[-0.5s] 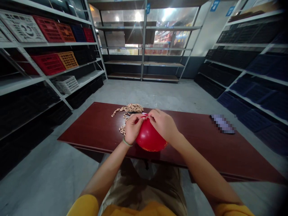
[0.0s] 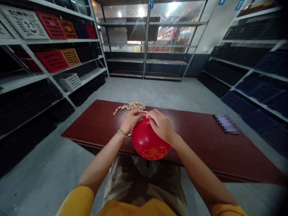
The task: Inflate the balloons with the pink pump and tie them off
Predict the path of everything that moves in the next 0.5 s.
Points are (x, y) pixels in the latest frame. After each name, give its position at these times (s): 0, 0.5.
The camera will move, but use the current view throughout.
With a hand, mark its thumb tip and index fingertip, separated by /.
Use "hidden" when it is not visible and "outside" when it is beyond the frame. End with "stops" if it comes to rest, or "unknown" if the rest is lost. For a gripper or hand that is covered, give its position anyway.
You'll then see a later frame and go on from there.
right hand: (152, 119)/(147, 119) (145, 124)/(134, 121)

